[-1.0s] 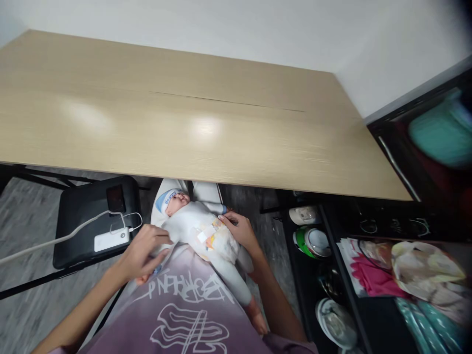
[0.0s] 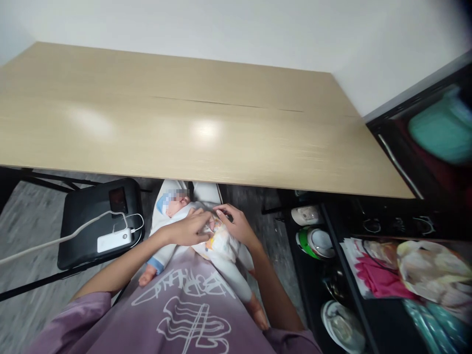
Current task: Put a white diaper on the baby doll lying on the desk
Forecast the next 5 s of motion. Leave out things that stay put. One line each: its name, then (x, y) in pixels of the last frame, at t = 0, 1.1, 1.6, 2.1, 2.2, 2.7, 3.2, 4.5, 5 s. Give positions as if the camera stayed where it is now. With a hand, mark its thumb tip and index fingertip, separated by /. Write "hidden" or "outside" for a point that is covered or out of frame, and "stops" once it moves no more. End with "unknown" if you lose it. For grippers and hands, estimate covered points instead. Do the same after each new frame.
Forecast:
baby doll in white outfit: (198, 228) (198, 225) (192, 220) (189, 228) (188, 228) (188, 232) (187, 235) (208, 151) (205, 115)
white diaper with orange print: (220, 242) (248, 263) (228, 235) (212, 213) stops
left hand: (211, 235)/(211, 230) (242, 250)/(236, 239) (238, 236)/(242, 219) (228, 260)/(236, 242) (229, 269)/(236, 249) (222, 282)/(231, 260) (165, 249)/(157, 236) (181, 140)/(171, 136) (183, 108)/(172, 102)
right hand: (218, 211)/(213, 211) (234, 260)/(238, 270) unknown

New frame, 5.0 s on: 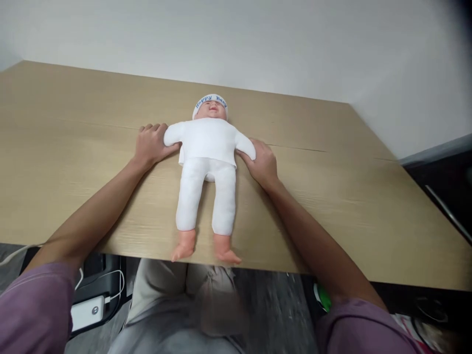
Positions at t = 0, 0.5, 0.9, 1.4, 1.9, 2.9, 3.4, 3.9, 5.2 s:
baby doll in white outfit: (209, 155) (209, 130) (210, 124) (207, 128) (207, 128) (207, 128) (207, 128) (207, 128) (212, 110)
white diaper with orange print: (219, 300) (219, 300) (219, 300) (219, 300) (212, 302) (198, 302) (197, 301) (195, 262) (205, 175)
left hand: (180, 144)/(168, 135) (179, 127)/(169, 113) (176, 125)/(165, 110) (179, 231)/(182, 214) (221, 295)/(209, 290) (187, 304)/(175, 288) (178, 325)/(172, 299) (185, 187)/(224, 186) (246, 124)/(254, 105)
right hand: (238, 149)/(243, 142) (242, 136)/(250, 123) (246, 139)/(257, 120) (250, 256)/(251, 248) (219, 279)/(224, 276) (217, 310)/(232, 285) (180, 244)/(189, 212) (182, 242)/(189, 211) (190, 136)/(193, 134)

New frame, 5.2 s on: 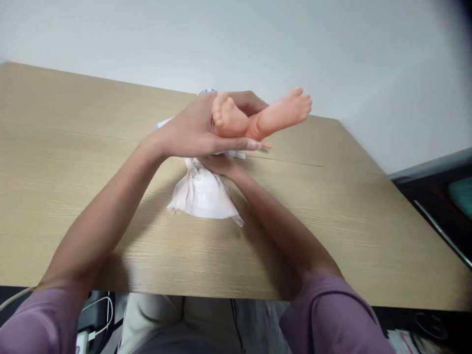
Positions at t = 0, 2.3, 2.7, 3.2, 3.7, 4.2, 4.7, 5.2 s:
baby doll in white outfit: (218, 128) (206, 145) (209, 161) (208, 167) stops
white diaper with orange print: (206, 191) (208, 150) (210, 173) (211, 185) (209, 186) (208, 187) (208, 177) (197, 179)
left hand: (265, 151)/(270, 130) (205, 122)/(199, 128) (197, 148)/(193, 148) (241, 168)/(234, 159) (242, 170)/(234, 158) (231, 177)/(233, 153) (192, 159)/(183, 159) (171, 171)/(157, 172)
right hand: (191, 150)/(193, 147) (225, 123)/(224, 137) (237, 153)/(236, 163) (240, 177)/(249, 180) (250, 167)/(255, 179) (230, 161)/(231, 162) (234, 181)/(225, 160) (204, 167)/(199, 158)

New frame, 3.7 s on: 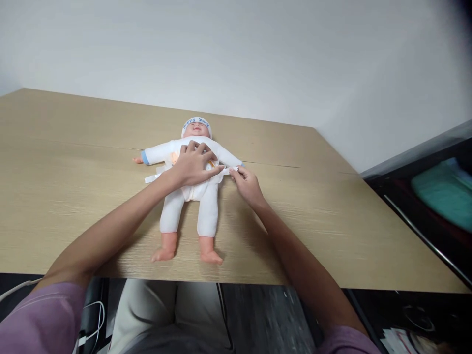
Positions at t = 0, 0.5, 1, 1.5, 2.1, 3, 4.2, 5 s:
white diaper with orange print: (194, 185) (194, 185) (193, 176) (187, 178) (190, 183) (186, 178) (192, 176) (193, 177)
left hand: (222, 171)/(216, 161) (213, 177)/(215, 157) (179, 162)/(173, 164) (163, 174)/(151, 176) (176, 159)/(168, 170) (172, 155)/(170, 155) (189, 195)/(179, 195) (188, 195)/(181, 187)
right hand: (230, 168)/(236, 179) (211, 163)/(213, 164) (213, 179)/(206, 162) (186, 166)/(183, 160) (168, 167)/(168, 144) (196, 161)/(187, 154) (194, 202)/(198, 198) (198, 195)/(201, 199)

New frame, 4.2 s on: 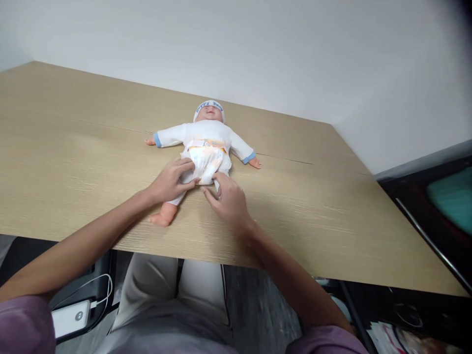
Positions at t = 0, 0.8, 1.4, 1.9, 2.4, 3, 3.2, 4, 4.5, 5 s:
baby doll in white outfit: (206, 150) (206, 150) (205, 150) (205, 150) (207, 150) (237, 201) (225, 331) (177, 345) outside outside
white diaper with orange print: (204, 162) (205, 164) (203, 164) (204, 164) (206, 164) (252, 235) outside (199, 343) (201, 339) outside
left hand: (201, 180)/(190, 180) (200, 179)/(192, 172) (199, 170)/(200, 166) (197, 170)/(196, 168) (179, 146)/(173, 134) (189, 211)/(174, 181) outside/(142, 299) outside/(138, 335) outside/(190, 346) outside
right hand: (205, 188)/(209, 184) (210, 180)/(212, 185) (214, 179)/(218, 185) (215, 182)/(216, 182) (239, 153)/(246, 142) (260, 176)/(253, 167) (257, 265)/(243, 247) (203, 315)/(201, 311) (207, 280)/(206, 283) outside

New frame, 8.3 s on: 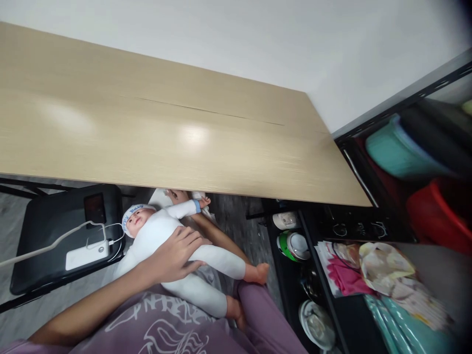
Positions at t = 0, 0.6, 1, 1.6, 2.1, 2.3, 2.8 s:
baby doll in white outfit: (166, 246) (166, 246) (166, 245) (161, 248) (163, 262) (182, 262) (198, 197)
left hand: (206, 262)/(210, 246) (205, 262)/(212, 246) (204, 263)/(211, 246) (189, 276)/(202, 256) (139, 271)/(129, 250) (141, 263)/(136, 239) (161, 183)/(154, 170)

